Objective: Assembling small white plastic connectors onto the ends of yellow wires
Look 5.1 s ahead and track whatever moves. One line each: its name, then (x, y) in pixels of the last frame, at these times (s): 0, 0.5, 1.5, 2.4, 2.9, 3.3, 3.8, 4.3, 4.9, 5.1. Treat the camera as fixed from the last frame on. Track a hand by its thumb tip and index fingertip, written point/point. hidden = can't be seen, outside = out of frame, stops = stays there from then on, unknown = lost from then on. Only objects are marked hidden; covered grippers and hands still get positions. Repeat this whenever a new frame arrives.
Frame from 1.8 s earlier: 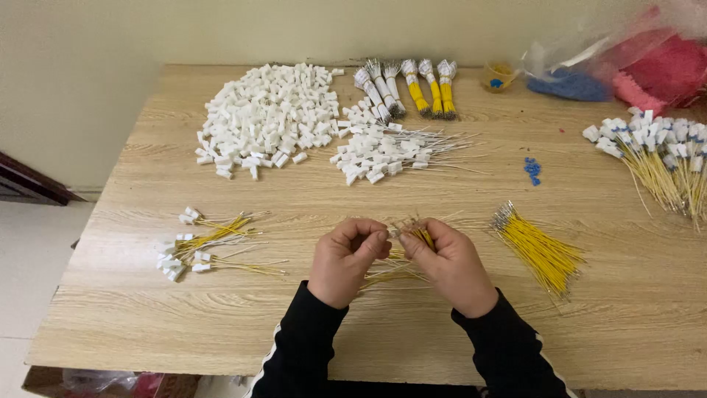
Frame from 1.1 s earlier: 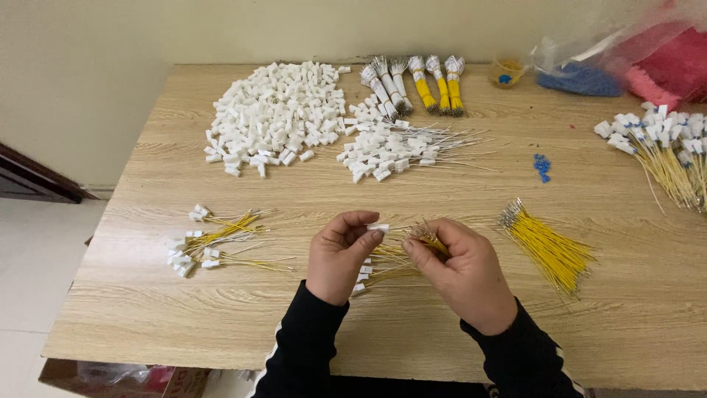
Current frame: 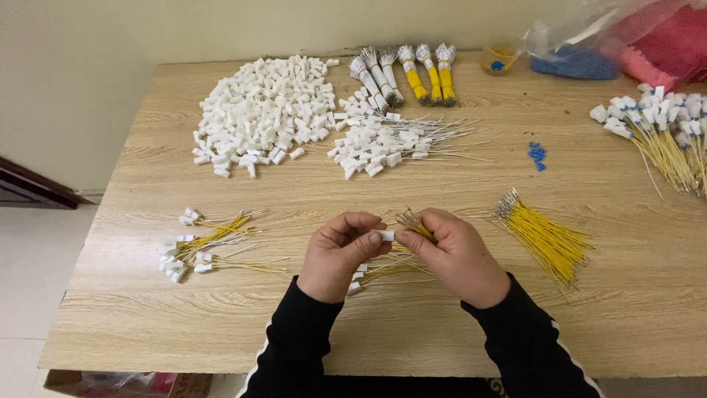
small bunch of yellow wires: (418, 227) (417, 218) (447, 191) (440, 186) (425, 209) (418, 210) (423, 210) (430, 208) (420, 210) (429, 208)
white connector with wire: (386, 235) (389, 227) (359, 209) (359, 209) hidden hidden hidden hidden hidden hidden
white connector with wire: hidden hidden hidden (335, 153) (393, 209) (391, 213) (386, 213) stops
left hand: (379, 237)/(376, 223) (384, 227)/(380, 213) (365, 159)/(362, 146) (342, 165)/(345, 152) (389, 213)/(390, 206) (384, 210)/(390, 213) (382, 211)/(384, 205) (377, 212)/(377, 197) stops
right hand: (404, 232)/(409, 239) (401, 219)/(403, 226) (436, 194)/(433, 196) (418, 183)/(417, 192) (409, 204)/(410, 219) (405, 208)/(407, 222) (399, 211)/(401, 218) (409, 208)/(414, 205) (404, 213)/(408, 210) (405, 209)/(408, 212)

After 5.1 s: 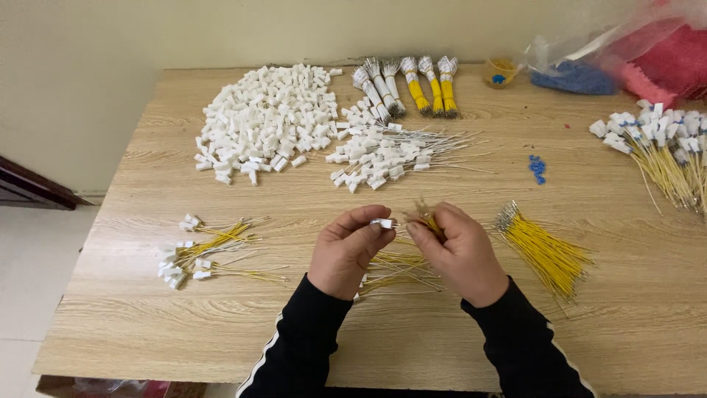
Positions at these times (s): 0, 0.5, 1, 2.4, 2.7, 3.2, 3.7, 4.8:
small bunch of yellow wires: (431, 222) (422, 231) (422, 231) (507, 200) (488, 207) (480, 216) (475, 212) (509, 206)
bunch of connectors with yellow and white wires: (387, 272) (387, 272) (387, 272) (387, 272) (383, 257) (374, 248) (215, 212) hidden
white connector with wire: (383, 223) (389, 227) (389, 231) (360, 223) hidden hidden hidden hidden
left hand: (380, 227)/(381, 210) (380, 227)/(385, 213) (382, 228)/(385, 214) (361, 238)/(359, 216) (389, 300)/(380, 221) (390, 249)/(384, 243) (247, 208)/(254, 196) (442, 175)/(430, 140)
right hand: (408, 223)/(410, 225) (411, 235)/(414, 225) (407, 234)/(412, 228) (490, 195)/(477, 196) (473, 205)/(461, 205) (465, 210)/(453, 210) (458, 209)/(447, 208) (498, 210)/(494, 203)

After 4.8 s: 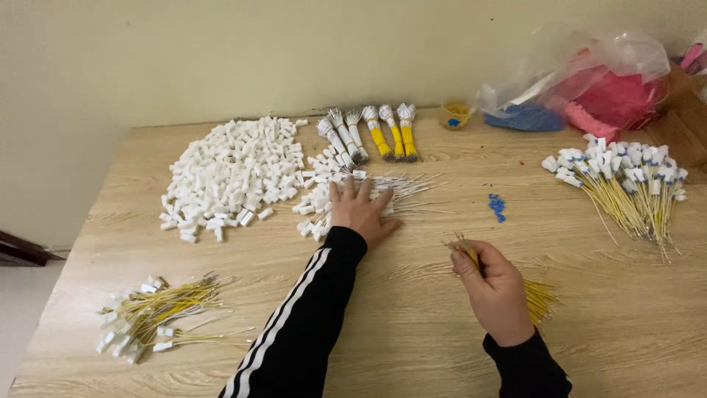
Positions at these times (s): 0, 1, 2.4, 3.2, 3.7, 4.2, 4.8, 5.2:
small bunch of yellow wires: (468, 253) (438, 272) (408, 276) (393, 304) (385, 311) (393, 310) (390, 303) (390, 294)
pile of connectors with white wires: (353, 202) (329, 242) stops
white connector with wire: hidden hidden (343, 262) (362, 310) (361, 311) (354, 309) (357, 307) (364, 300)
left hand: (406, 222)/(393, 186) (377, 245)/(370, 241) (344, 263)/(346, 253) (357, 305)/(361, 301) (356, 307)/(360, 305) (343, 301)/(351, 298) (349, 299)/(357, 295) (359, 294)/(362, 291)
right hand: (458, 257)/(455, 250) (428, 278)/(424, 276) (387, 277)/(390, 279) (382, 306)/(379, 307) (367, 314)/(364, 301) (373, 312)/(376, 306) (375, 304)/(377, 306) (380, 295)/(378, 292)

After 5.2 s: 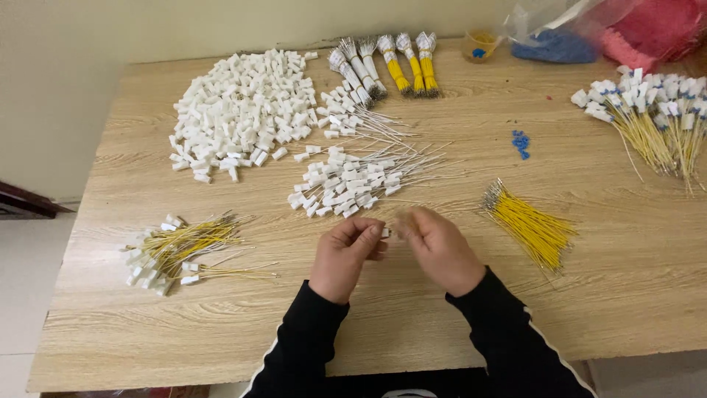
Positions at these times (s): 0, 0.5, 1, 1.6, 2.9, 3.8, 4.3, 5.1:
small bunch of yellow wires: (411, 227) (469, 192) (442, 210) (425, 230) (408, 237) (474, 185) (445, 205) (434, 215)
white connector with wire: (384, 232) (360, 254) stops
white connector with wire: hidden hidden hidden (373, 232) (381, 235) (365, 246) stops
left hand: (379, 228)/(381, 225) (360, 207)/(356, 197) (353, 219)/(349, 209) (380, 234)/(381, 215) (371, 227)/(374, 220) (363, 232)/(361, 227) (362, 194)/(363, 183) (357, 189)/(362, 180)
right hand: (401, 227)/(399, 225) (452, 189)/(451, 192) (418, 207)/(417, 206) (403, 230)/(401, 225) (399, 243)/(398, 232) (469, 185)/(455, 190) (432, 204)/(429, 203) (416, 219)/(415, 217)

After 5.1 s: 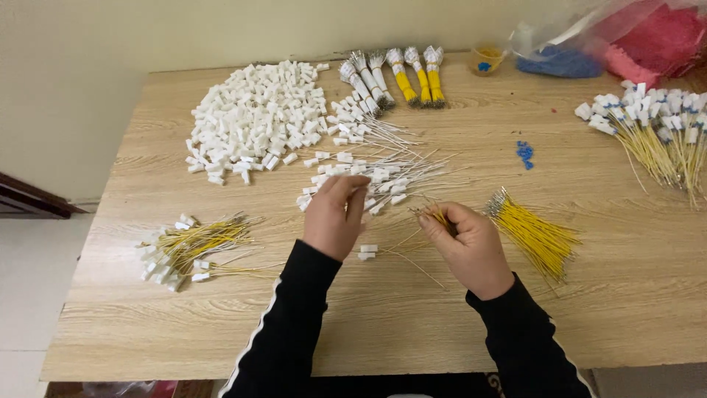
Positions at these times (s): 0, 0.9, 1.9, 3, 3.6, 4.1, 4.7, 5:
small bunch of yellow wires: (439, 217) (426, 231) (429, 231) (407, 232) (439, 207) (445, 227) (461, 220) (534, 199)
white connector with wire: (363, 184) (395, 228) (380, 231) (386, 238) (366, 252) stops
white connector with wire: hidden hidden hidden hidden (349, 229) (347, 222) (397, 274) (391, 272)
left hand: (364, 192)/(370, 183) (395, 228)/(397, 230) (376, 225)/(378, 220) (385, 238)/(381, 234) (355, 233)/(351, 221) (354, 226)/(356, 208) (419, 280)/(417, 274) (413, 274)/(409, 278)
right hand: (421, 220)/(420, 219) (411, 231)/(410, 234) (408, 235)/(416, 234) (397, 237)/(402, 240) (431, 206)/(426, 219) (445, 199)/(430, 205) (478, 188)/(463, 187) (542, 177)/(537, 175)

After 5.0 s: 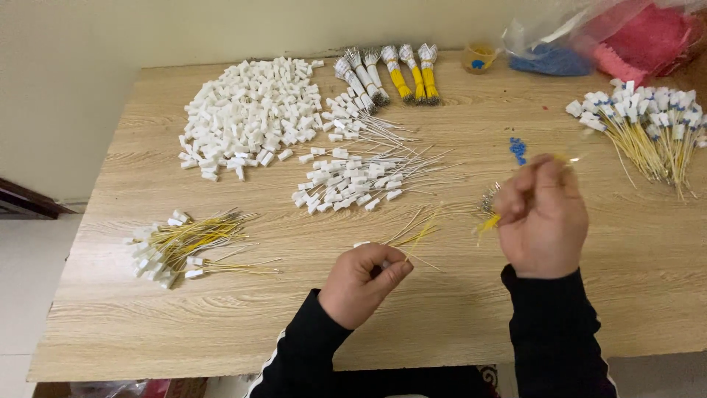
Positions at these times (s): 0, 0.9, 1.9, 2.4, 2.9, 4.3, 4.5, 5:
small bunch of yellow wires: (528, 190) (422, 222) (420, 228) (416, 229) (408, 235) (452, 207) (437, 211) (432, 217)
white connector with wire: (387, 264) (373, 232) (380, 230) (380, 232) (384, 238) hidden hidden hidden
white connector with wire: hidden hidden hidden hidden hidden (388, 190) (385, 211) (388, 222)
left hand: (408, 266)/(404, 270) (371, 237)/(377, 224) (370, 221)/(378, 222) (369, 221)/(378, 224) (376, 228)/(377, 232) (395, 204)/(391, 194) (397, 216)/(396, 206) (395, 224)/(395, 220)
right hand: (535, 168)/(530, 166) (413, 216)/(405, 220) (406, 232)/(405, 224) (404, 236)/(402, 231) (395, 238)/(398, 236) (434, 210)/(431, 206) (421, 212)/(418, 214) (415, 217)/(411, 215)

